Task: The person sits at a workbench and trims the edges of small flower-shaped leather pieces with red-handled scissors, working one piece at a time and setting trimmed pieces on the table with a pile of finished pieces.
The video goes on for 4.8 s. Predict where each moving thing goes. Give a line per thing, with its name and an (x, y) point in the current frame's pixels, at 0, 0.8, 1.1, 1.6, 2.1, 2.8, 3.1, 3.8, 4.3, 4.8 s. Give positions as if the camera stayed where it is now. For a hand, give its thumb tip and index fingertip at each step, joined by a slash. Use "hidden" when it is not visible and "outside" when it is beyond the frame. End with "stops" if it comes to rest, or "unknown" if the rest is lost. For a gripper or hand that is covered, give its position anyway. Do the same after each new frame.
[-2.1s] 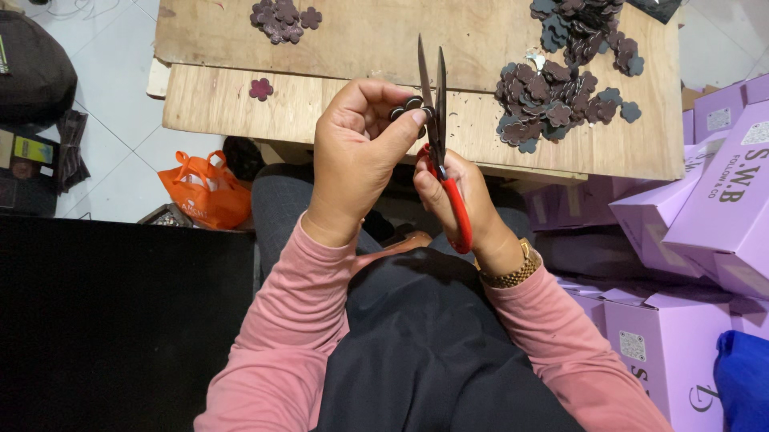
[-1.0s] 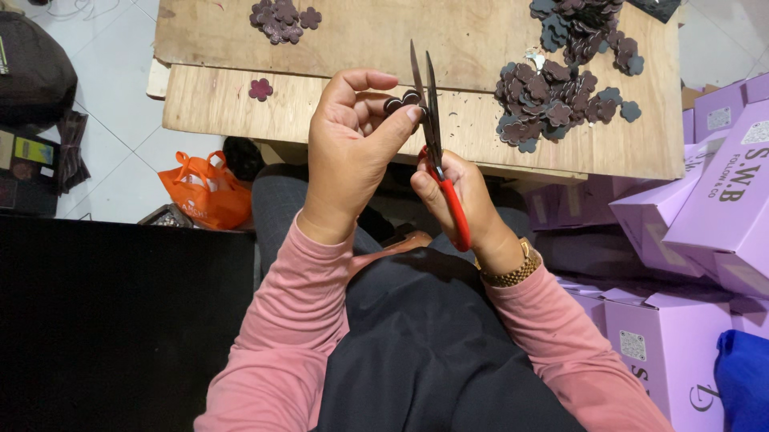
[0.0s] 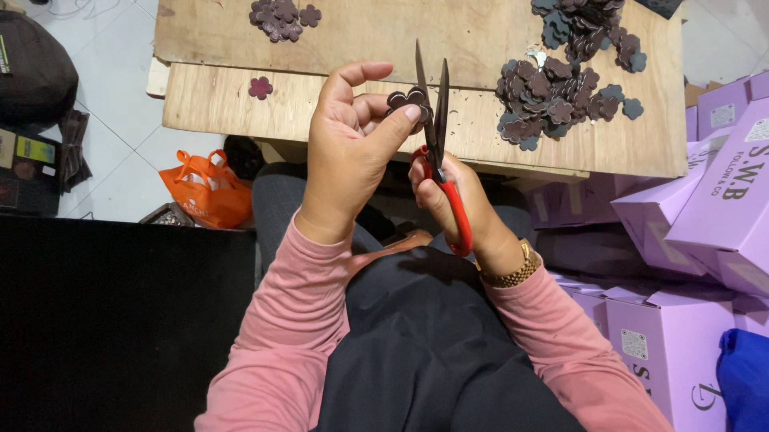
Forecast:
red-handled scissors: (436, 160) (439, 159) (439, 159) (437, 161) (434, 161) (433, 164) (449, 153) (511, 127) (520, 127) (474, 145)
dark brown leather flower: (410, 108) (416, 117) (414, 117) (411, 114) (408, 110) (403, 107) (406, 101) (426, 124) (436, 130) (430, 123)
left hand: (411, 111)/(387, 68) (419, 120)/(397, 73) (418, 119)/(396, 72) (416, 120)/(392, 68) (413, 117)/(387, 65) (404, 114)/(376, 63) (396, 107)/(374, 62) (424, 116)/(427, 116) (434, 135)/(439, 124) (427, 120)/(429, 116)
right hand: (423, 186)/(414, 177) (423, 184)/(418, 176) (425, 180)/(415, 168) (424, 182)/(421, 177) (423, 183)/(419, 180) (426, 192)/(418, 184) (432, 178)/(425, 176) (451, 151)/(469, 135) (455, 143)/(475, 129) (437, 171)/(444, 157)

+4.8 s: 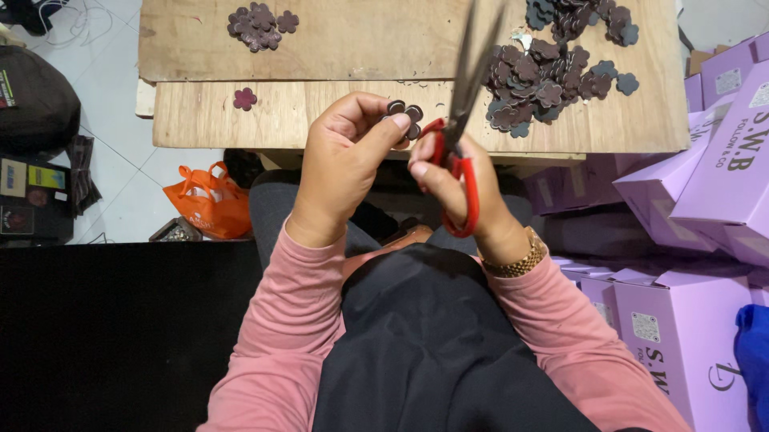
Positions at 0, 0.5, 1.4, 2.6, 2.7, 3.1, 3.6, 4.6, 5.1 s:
red-handled scissors: (452, 138) (423, 150) (427, 146) (430, 146) (428, 143) (427, 145) (426, 143) (423, 146) (444, 138)
dark brown leather flower: (404, 120) (397, 113) (407, 114) (409, 114) (406, 111) (405, 109) (403, 110) (394, 108) (395, 110)
left hand: (400, 117)/(402, 113) (393, 110)/(393, 109) (403, 113)/(401, 110) (406, 113)/(403, 111) (402, 111)/(399, 108) (402, 110)/(399, 107) (399, 110)/(397, 109) (388, 103)/(392, 103) (390, 106)/(396, 105)
right hand: (417, 167)/(424, 153) (395, 184)/(400, 168) (401, 174)/(414, 171) (402, 171)/(415, 172) (400, 171)/(413, 172) (401, 170)/(413, 167) (399, 166)/(405, 160) (401, 169)/(409, 174) (418, 156)/(420, 164)

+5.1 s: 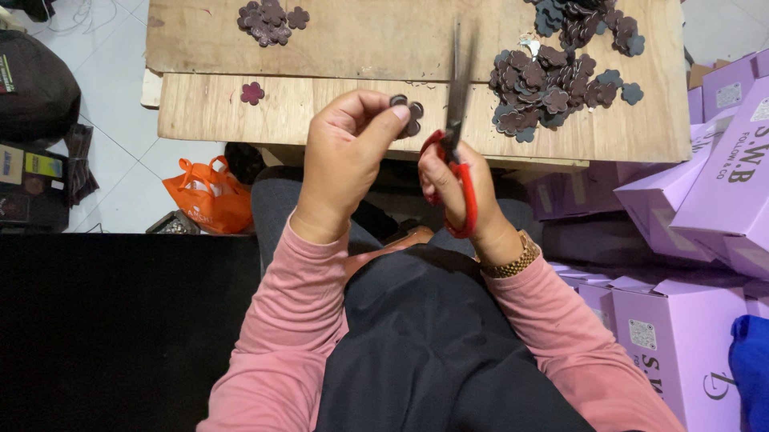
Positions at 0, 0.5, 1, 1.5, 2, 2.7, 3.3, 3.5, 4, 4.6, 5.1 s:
red-handled scissors: (451, 143) (514, 125) (521, 127) (515, 126) (518, 128) (497, 124) (447, 140) (444, 145) (440, 155) stops
dark brown leather flower: (405, 115) (440, 140) (428, 127) (435, 132) (437, 132) (429, 115) (413, 116) (419, 123) (430, 132) (438, 139) (434, 137)
left hand: (400, 111)/(405, 110) (401, 117)/(429, 109) (421, 125)/(424, 124) (388, 98)/(411, 84) (407, 113)/(399, 70) (413, 109)/(428, 104) (406, 107)/(412, 100) (412, 115)/(420, 111) (421, 121)/(424, 117) (432, 130)/(429, 130) (428, 129)/(424, 133)
right hand: (425, 160)/(427, 168) (448, 149)/(468, 141) (462, 148)/(470, 141) (449, 147)/(469, 141) (452, 147)/(473, 142) (450, 146)/(457, 146) (421, 170)/(426, 170) (416, 182)/(414, 170) (411, 199)/(407, 166) (411, 190)/(412, 164) (413, 192)/(409, 155)

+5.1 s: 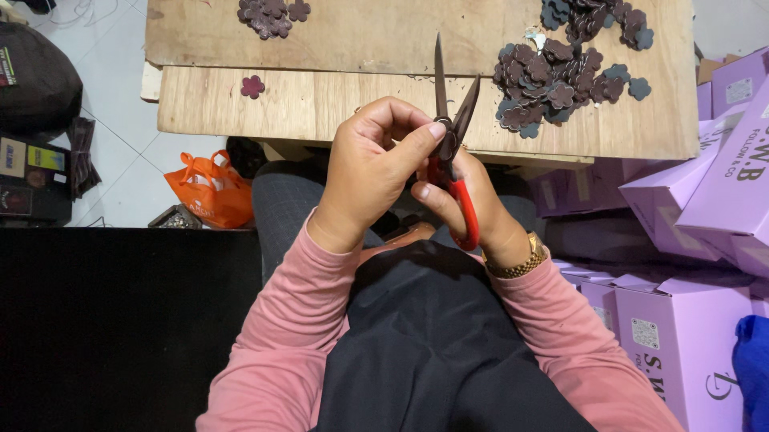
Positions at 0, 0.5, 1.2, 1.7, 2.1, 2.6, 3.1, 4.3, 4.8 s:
red-handled scissors: (446, 158) (448, 156) (449, 153) (451, 150) (445, 155) (486, 142) (510, 136) (438, 151) (442, 150)
dark brown leather flower: (441, 137) (444, 135) (444, 130) (443, 132) (436, 132) (425, 136) (439, 139) (415, 108) (425, 111)
left hand: (435, 129)/(431, 133) (440, 129)/(433, 128) (440, 123)/(433, 127) (435, 124)/(431, 125) (430, 125)/(426, 126) (431, 131)/(431, 108) (437, 142)/(437, 110) (422, 109)/(422, 111) (428, 112)/(430, 113)
right hand: (418, 191)/(414, 153) (421, 185)/(414, 144) (424, 173)/(423, 166) (428, 175)/(423, 167) (428, 184)/(421, 163) (441, 163)/(443, 153) (447, 156)/(463, 143) (407, 179)/(405, 153) (418, 167)/(408, 133)

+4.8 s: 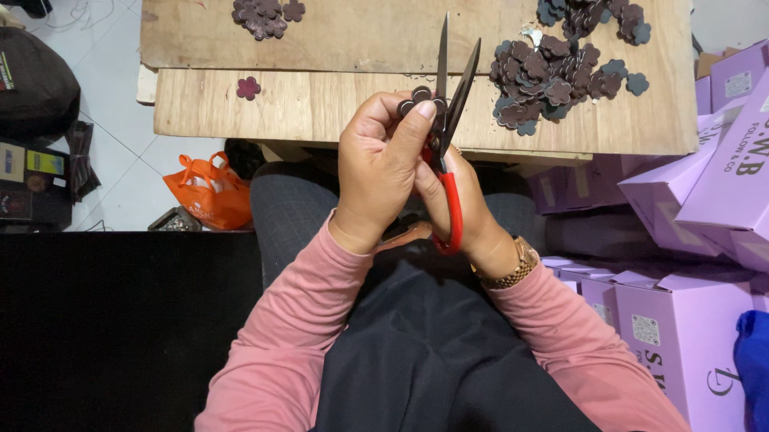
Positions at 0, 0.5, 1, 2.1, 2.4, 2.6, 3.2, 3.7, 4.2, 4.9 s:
dark brown leather flower: (422, 108) (427, 107) (422, 108) (412, 109) (408, 107) (408, 107) (410, 110) (406, 106) stops
left hand: (425, 109)/(427, 110) (429, 109)/(433, 110) (424, 111)/(428, 113) (416, 111)/(420, 108) (413, 110)/(412, 115) (413, 111)/(412, 118) (416, 113)/(413, 115) (410, 109)/(410, 110) (419, 111)/(419, 113) (416, 114)/(418, 116)
right hand: (416, 165)/(406, 131) (419, 162)/(410, 129) (421, 165)/(407, 146) (422, 176)/(420, 182) (428, 180)/(415, 180) (422, 183)/(416, 177) (421, 176)/(416, 172) (420, 178)/(418, 175) (423, 175)/(416, 173) (417, 194)/(408, 171)

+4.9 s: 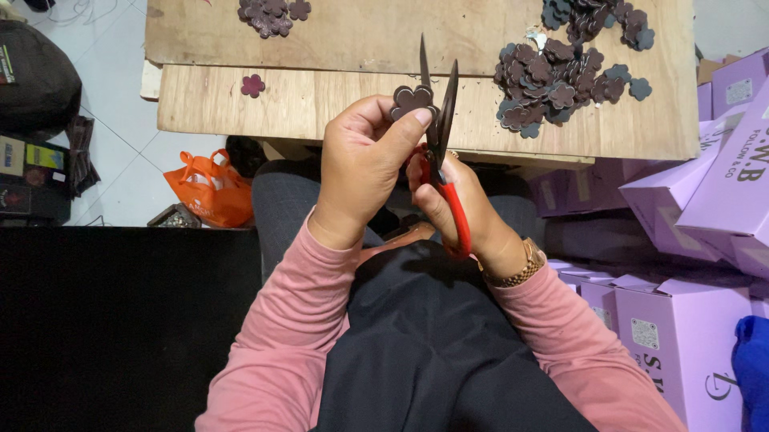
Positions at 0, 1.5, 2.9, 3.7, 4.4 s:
left hand: (419, 116)/(422, 119) (418, 117)/(420, 113) (420, 111)/(422, 120) (411, 114)/(417, 109) (404, 115)/(407, 109)
right hand: (421, 197)/(410, 173) (414, 186)/(401, 136) (426, 179)/(409, 167) (423, 187)/(415, 180) (419, 191)/(415, 182)

